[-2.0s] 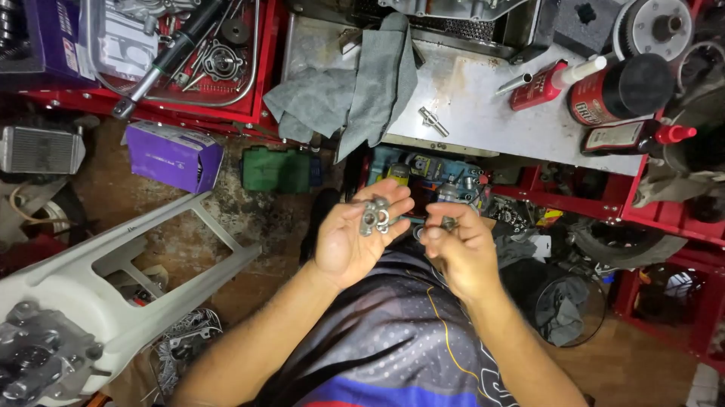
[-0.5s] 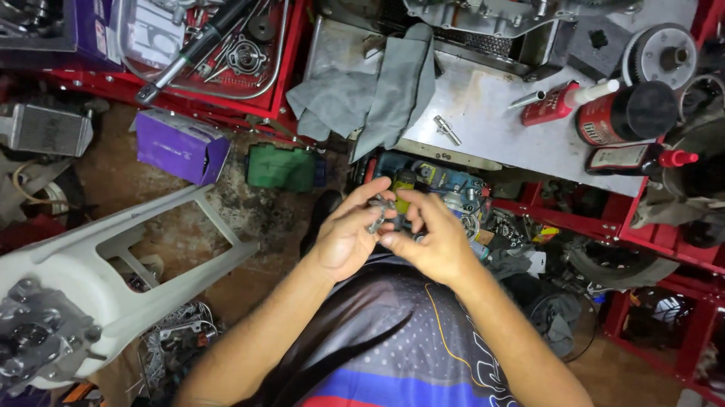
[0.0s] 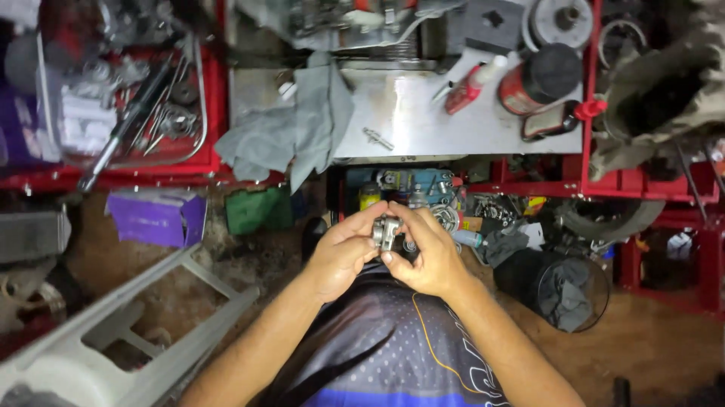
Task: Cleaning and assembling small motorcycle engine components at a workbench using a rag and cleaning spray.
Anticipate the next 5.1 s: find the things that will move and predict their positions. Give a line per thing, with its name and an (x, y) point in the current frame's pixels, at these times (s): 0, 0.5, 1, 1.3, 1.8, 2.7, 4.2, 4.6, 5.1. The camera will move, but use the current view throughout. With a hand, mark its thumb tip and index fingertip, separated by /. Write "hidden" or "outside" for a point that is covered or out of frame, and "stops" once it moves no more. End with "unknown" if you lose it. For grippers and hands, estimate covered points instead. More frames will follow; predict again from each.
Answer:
metal rocker arm: (383, 234) (408, 233) (397, 183) (403, 165) (411, 137) stops
metal rocker arm: (392, 227) (419, 225) (416, 181) (414, 158) (412, 123) stops
light grey rag: (319, 119) (319, 119) (319, 119) (319, 119) (319, 119) (282, 101) (306, 197) (329, 209) (316, 203)
grey rag: (256, 145) (256, 145) (256, 145) (256, 145) (256, 145) (261, 134) (283, 151) (316, 163) hidden
left hand: (374, 247)/(384, 206) (401, 241)/(414, 208) (407, 189)/(417, 163) (411, 149)/(439, 128) (407, 139)/(427, 104) (245, 110)/(267, 119) (282, 177)/(287, 185) (330, 201)/(338, 202) (320, 216)/(303, 231)
right hand: (385, 255)/(393, 207) (416, 248)/(428, 206) (436, 226)/(443, 195) (457, 232)/(454, 214) (449, 168)/(448, 164) (432, 175)/(443, 154) (437, 144)/(443, 131) (335, 200)/(332, 163) (353, 198)/(347, 186)

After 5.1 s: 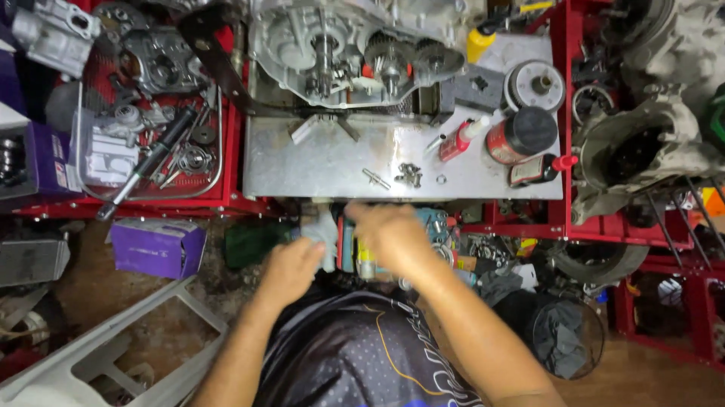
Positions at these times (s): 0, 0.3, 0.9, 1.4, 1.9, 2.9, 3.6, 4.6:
metal rocker arm: (408, 179) (403, 182) (408, 188) (408, 188) (406, 172) (429, 237) (411, 241) (410, 237)
light grey rag: (321, 235) (298, 240) (309, 314) (338, 349) (352, 270) (421, 289) (406, 293) (405, 290)
left hand: (324, 247)/(308, 261) (301, 250)/(285, 227) (306, 319)/(296, 299) (342, 345)/(332, 344) (355, 252)/(351, 232) (427, 251)/(421, 231) (411, 255)/(407, 236) (412, 253)/(408, 233)
right hand: (356, 230)/(351, 219) (402, 197)/(406, 183) (368, 272)/(360, 250) (407, 233)/(411, 211) (414, 183)/(414, 168) (436, 248)/(438, 234) (432, 246)/(435, 236) (430, 245)/(433, 235)

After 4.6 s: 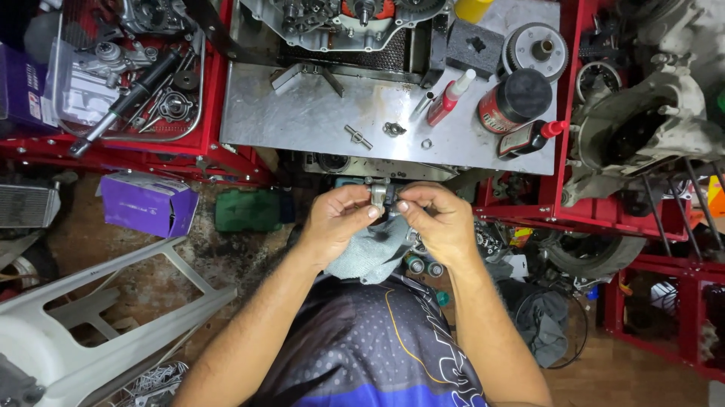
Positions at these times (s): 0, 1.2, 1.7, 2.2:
metal rocker arm: (378, 196) (400, 145) (406, 141) (406, 141)
light grey rag: (369, 251) (303, 253) (305, 240) (373, 244)
left hand: (380, 213)/(379, 194) (284, 235)/(283, 225) (295, 227)/(301, 224) (378, 248)/(374, 253)
right hand: (399, 207)/(403, 196) (404, 149)/(408, 141) (371, 186)/(382, 168) (374, 270)/(381, 263)

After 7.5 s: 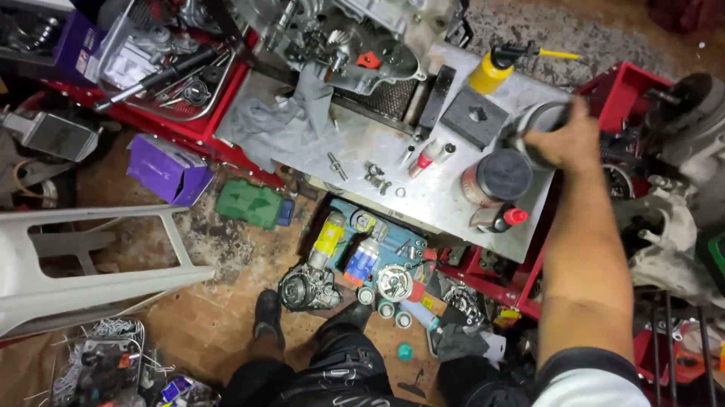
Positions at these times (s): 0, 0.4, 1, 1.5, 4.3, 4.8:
round metal clutch basket: (544, 130) (646, 189) (381, 333) (196, 320) (27, 19) (27, 19)
right hand: (525, 135)/(573, 98) (708, 212)/outside (482, 285)/(479, 250) (98, 189)/(98, 178) outside (402, 239)/(413, 239)

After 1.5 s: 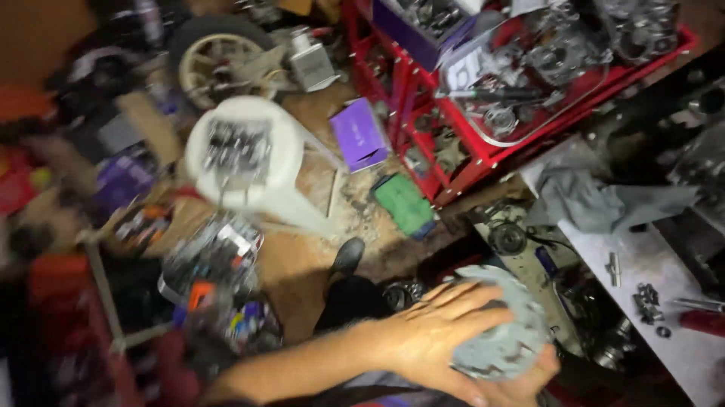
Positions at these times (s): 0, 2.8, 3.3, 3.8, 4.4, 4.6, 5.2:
light grey rag: (629, 203) (629, 203) (629, 203) (629, 203) (615, 174) (602, 169) (605, 269)
round metal clutch basket: (496, 322) outside stops
short hollow steel shaft: hidden hidden (654, 272) (663, 276) (572, 316) (562, 335) hidden
right hand: (482, 184)/(462, 170) (357, 59)/(380, 33) (607, 307)/(620, 312) (659, 274)/(672, 271) (589, 329)/(589, 316) (571, 346)/(576, 337) (593, 334)/(600, 335)

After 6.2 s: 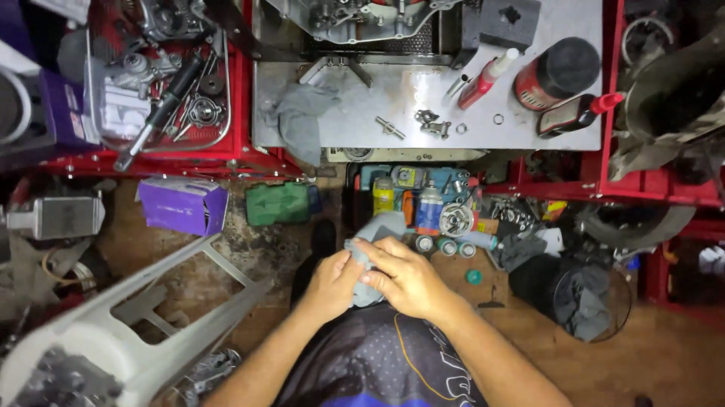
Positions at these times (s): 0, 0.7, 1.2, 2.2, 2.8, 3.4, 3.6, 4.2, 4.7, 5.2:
metal rocker arm: (435, 128) (435, 128) (435, 128) (435, 133) (411, 131) (368, 143) (356, 198) hidden hidden hidden
light grey rag: (372, 254) (374, 218) (348, 124) (295, 118) stops
short hollow steel shaft: hidden (387, 219) (458, 206) (491, 142) stops
dark bottle with red nozzle cap: (574, 114) (574, 114) (574, 114) (574, 114) (574, 114) (597, 139) (545, 226) (415, 277) stops
left hand: (356, 258)/(359, 274) (382, 198)/(368, 224) (343, 111)/(338, 104) (432, 140)/(436, 131) (422, 133)/(421, 121) (374, 148)/(372, 131) (355, 196)/(363, 184) (317, 211)/(318, 212) (304, 226)/(307, 218) (297, 221)/(297, 217)
right hand: (365, 273)/(358, 244) (382, 220)/(382, 207) (464, 214)/(465, 198) (486, 146)/(493, 137) (509, 114)/(532, 94) (572, 138)/(604, 138) (521, 222)/(550, 212) (410, 282)/(411, 267) (403, 279)/(408, 267) (403, 282)/(408, 271)

